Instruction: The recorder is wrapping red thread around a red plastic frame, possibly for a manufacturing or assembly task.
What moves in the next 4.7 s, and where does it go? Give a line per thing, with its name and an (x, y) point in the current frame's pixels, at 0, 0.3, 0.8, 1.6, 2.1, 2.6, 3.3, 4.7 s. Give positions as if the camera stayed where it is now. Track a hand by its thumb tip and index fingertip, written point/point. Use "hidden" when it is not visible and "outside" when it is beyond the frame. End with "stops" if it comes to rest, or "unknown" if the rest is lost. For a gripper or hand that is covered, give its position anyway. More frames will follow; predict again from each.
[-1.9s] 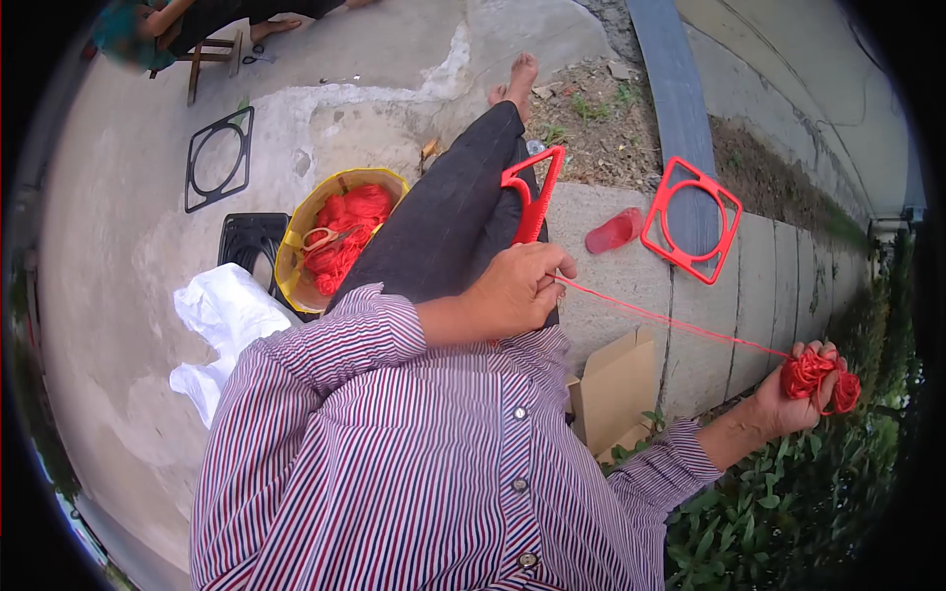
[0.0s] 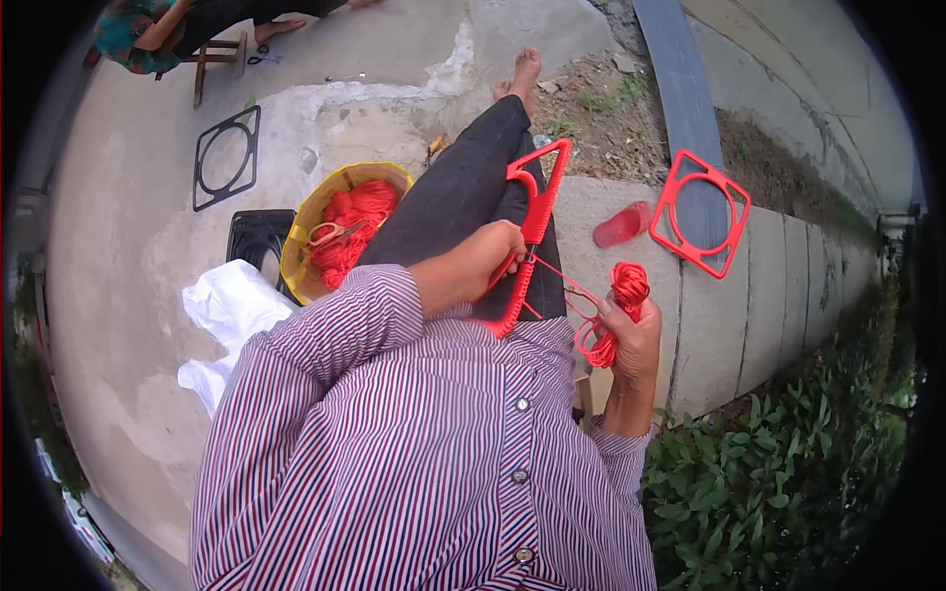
red plastic frame: (532, 236) (531, 234) (529, 239) (532, 231) (533, 230) (537, 208) (522, 221) (528, 231)
bundle of red thread: (619, 307) (629, 304) (508, 207) (729, 323) (631, 278) (661, 316) (515, 268) (605, 292)
left hand: (523, 247)/(522, 247) (527, 244)/(523, 224) (497, 216)/(517, 187) (522, 252)/(523, 246) (518, 256)/(530, 246) (558, 256)/(567, 221) (506, 227)/(491, 224) (527, 237)/(525, 236)
right hand: (603, 304)/(608, 299) (636, 284)/(615, 286) (608, 258)/(580, 250) (740, 314)/(741, 296) (605, 269)/(609, 257) (683, 335)/(640, 287) (530, 260)/(540, 233) (608, 273)/(599, 268)

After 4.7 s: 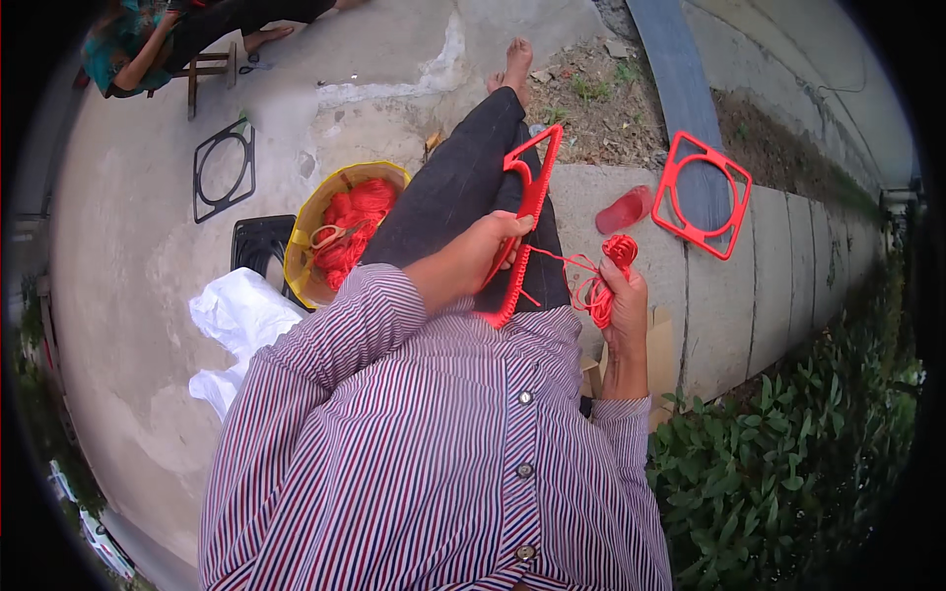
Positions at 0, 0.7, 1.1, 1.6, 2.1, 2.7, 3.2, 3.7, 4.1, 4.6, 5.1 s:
red plastic frame: (528, 222) (531, 224) (532, 224) (531, 223) (531, 227) (532, 194) (523, 219) (528, 231) (531, 222) stops
bundle of red thread: (609, 279) (493, 235) (531, 256) (743, 300) (588, 260) (816, 323) (528, 263) (643, 255) (681, 274) (697, 268) (646, 289)
left hand: (526, 228)/(525, 227) (480, 224)/(508, 207) (510, 262)/(512, 246) (520, 241)/(530, 235) (521, 244)/(527, 238) (559, 252)/(570, 223) (508, 238)/(495, 248) (538, 196)/(536, 209) (522, 223)/(520, 212) (523, 228)/(530, 234) (528, 235)/(522, 215)
right hand: (610, 260)/(601, 255) (602, 243)/(586, 227) (533, 271)/(533, 255) (762, 294)/(758, 260) (570, 253)/(573, 232) (832, 312)/(831, 289) (522, 269)/(528, 239) (656, 258)/(651, 234) (693, 260)/(681, 252) (693, 250)/(688, 257) (655, 271)/(626, 268)

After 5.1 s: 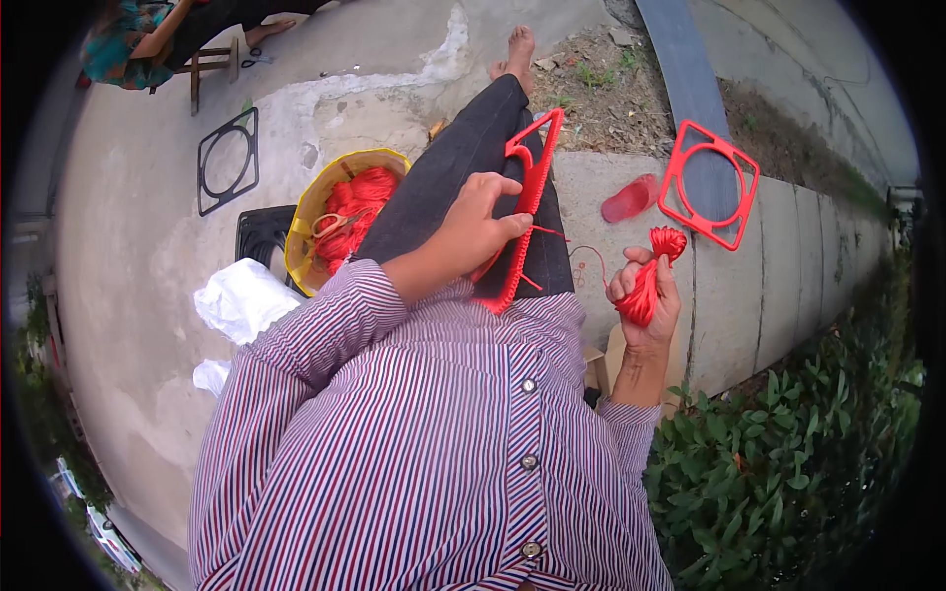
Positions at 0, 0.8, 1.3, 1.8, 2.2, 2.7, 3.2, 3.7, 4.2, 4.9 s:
bundle of red thread: (650, 276) (501, 254) (554, 230) (574, 217) (571, 223) (732, 272) (576, 237) (654, 272) (530, 267) (651, 235)
left hand: (528, 220)/(522, 199) (484, 271)/(487, 252) (519, 212)/(524, 185) (556, 231)/(557, 205) (556, 238)/(559, 213) (511, 215)/(521, 198) (519, 227)/(534, 217) (524, 218)/(527, 209) (491, 217)/(477, 226) (538, 176)/(540, 172)
right hand: (660, 257)/(630, 255) (525, 254)/(523, 243) (572, 232)/(575, 215) (567, 235)/(577, 219) (567, 240)/(593, 201) (772, 266)/(753, 235) (573, 226)/(575, 206) (651, 269)/(649, 244) (542, 271)/(535, 246) (661, 225)/(650, 208)

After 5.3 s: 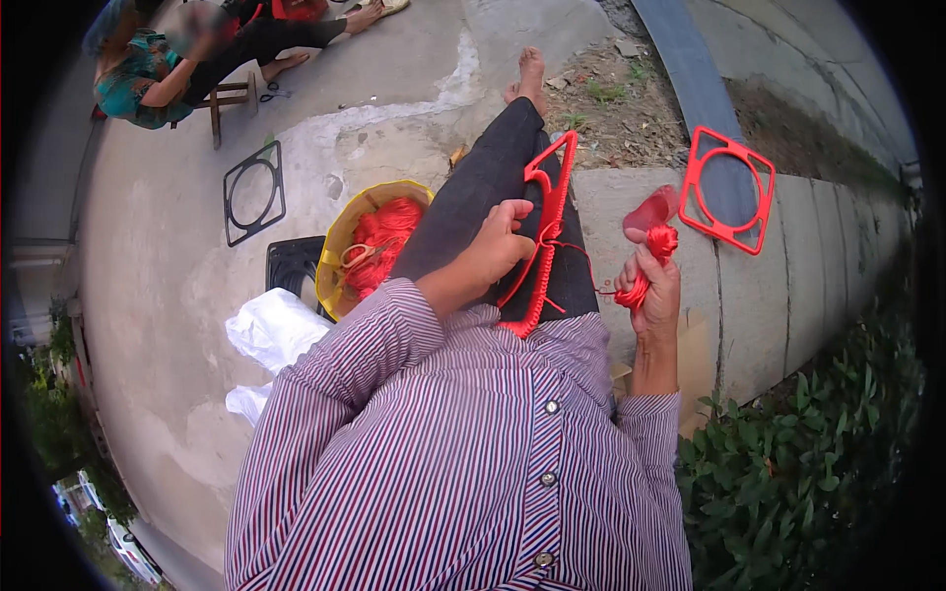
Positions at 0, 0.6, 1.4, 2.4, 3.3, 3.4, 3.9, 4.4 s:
bundle of red thread: (647, 266) (666, 297) (519, 166) (740, 288) (586, 263) (619, 252) (659, 272) (553, 283)
left hand: (528, 245)/(530, 208) (543, 248)/(542, 245) (516, 183)/(527, 133) (541, 248)/(553, 239) (545, 250)/(558, 239) (544, 249)/(556, 237) (548, 247)/(553, 225) (517, 246)/(502, 256)
right hand: (648, 250)/(639, 246) (652, 284)/(657, 292) (643, 255)/(602, 244) (765, 280)/(759, 265) (578, 244)/(579, 236) (598, 235)/(601, 229) (652, 267)/(653, 246) (562, 291)/(556, 274)

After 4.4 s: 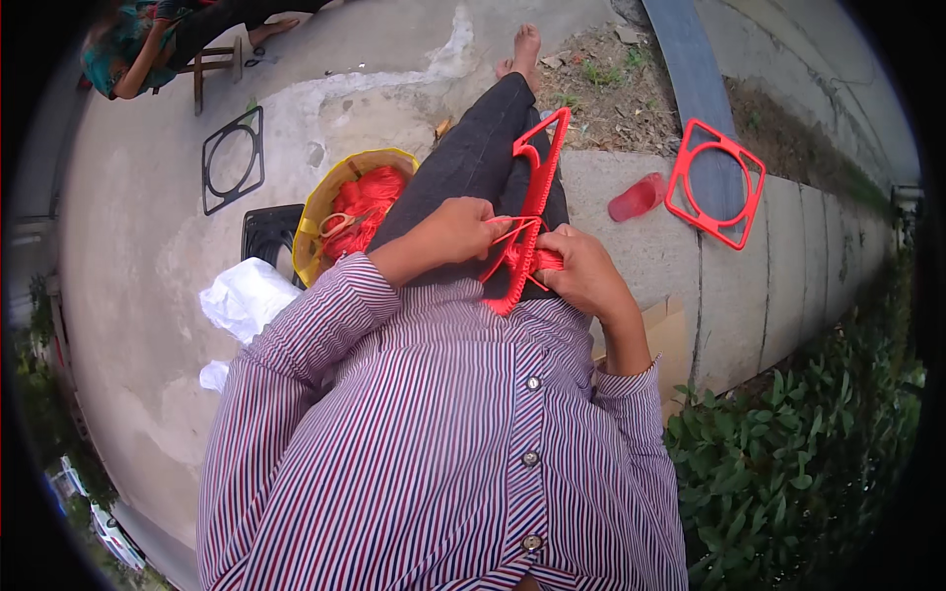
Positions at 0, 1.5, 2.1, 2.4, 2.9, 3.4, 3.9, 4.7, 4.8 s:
red plastic frame: (534, 208) (538, 209) (533, 209) (539, 216) (538, 216) (525, 246) (536, 210) stops
bundle of red thread: (538, 260) (691, 224) (567, 237) (583, 256) (592, 257) (571, 186) (511, 255) (736, 287) (683, 257)
left hand: (503, 220)/(486, 230) (515, 231)/(522, 191) (528, 218)/(540, 213) (534, 223)/(540, 220) (532, 226)/(527, 224) (569, 186)/(579, 163) (495, 270)/(505, 249) (530, 226)/(540, 212) (529, 227)/(540, 212)
right hand: (546, 268)/(541, 250) (686, 201)/(687, 203) (558, 229)/(554, 220) (565, 249)/(568, 247) (581, 244)/(573, 242) (607, 250)/(558, 242) (530, 268)/(530, 251) (756, 268)/(750, 258) (681, 242)/(680, 236)

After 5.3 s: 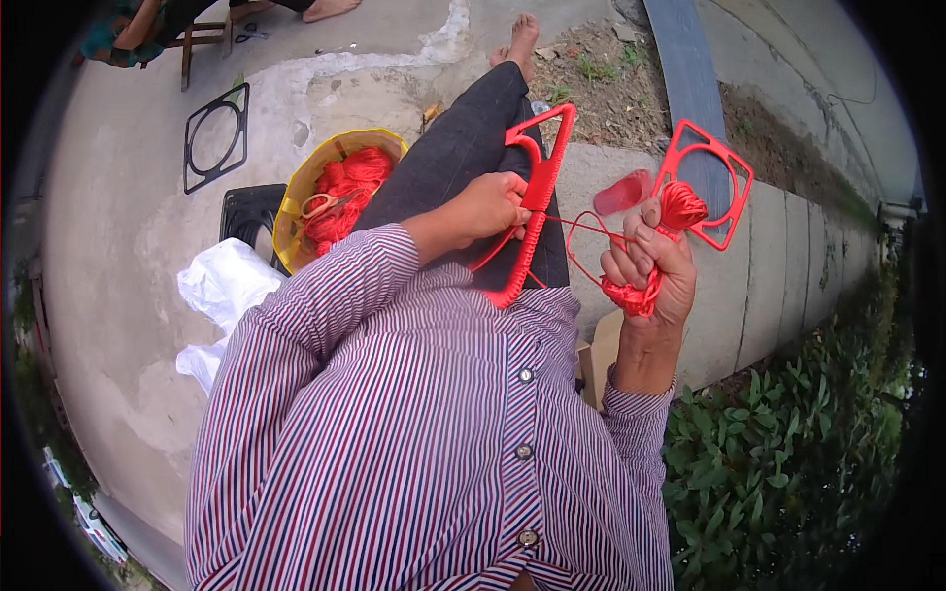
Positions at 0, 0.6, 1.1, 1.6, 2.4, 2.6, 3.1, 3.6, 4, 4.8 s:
bundle of red thread: (655, 248) (546, 261) (547, 214) (723, 280) (629, 277) (629, 267) (492, 112) (524, 233) (552, 225) (675, 240)
left hand: (527, 217)/(533, 204) (502, 179)/(487, 188) (558, 196)/(549, 179) (509, 214)/(514, 173) (519, 206)/(523, 210) (521, 189)/(518, 178) (496, 95)/(515, 80) (505, 243)/(508, 220) (496, 210)/(511, 188) (519, 219)/(529, 204)
right hand: (652, 225)/(658, 216) (555, 265)/(547, 237) (534, 238)/(551, 191) (738, 263)/(728, 257) (632, 251)/(632, 258) (644, 246)/(617, 239) (645, 236)/(599, 227) (526, 253)/(523, 236) (581, 223)/(578, 210) (679, 223)/(677, 215)

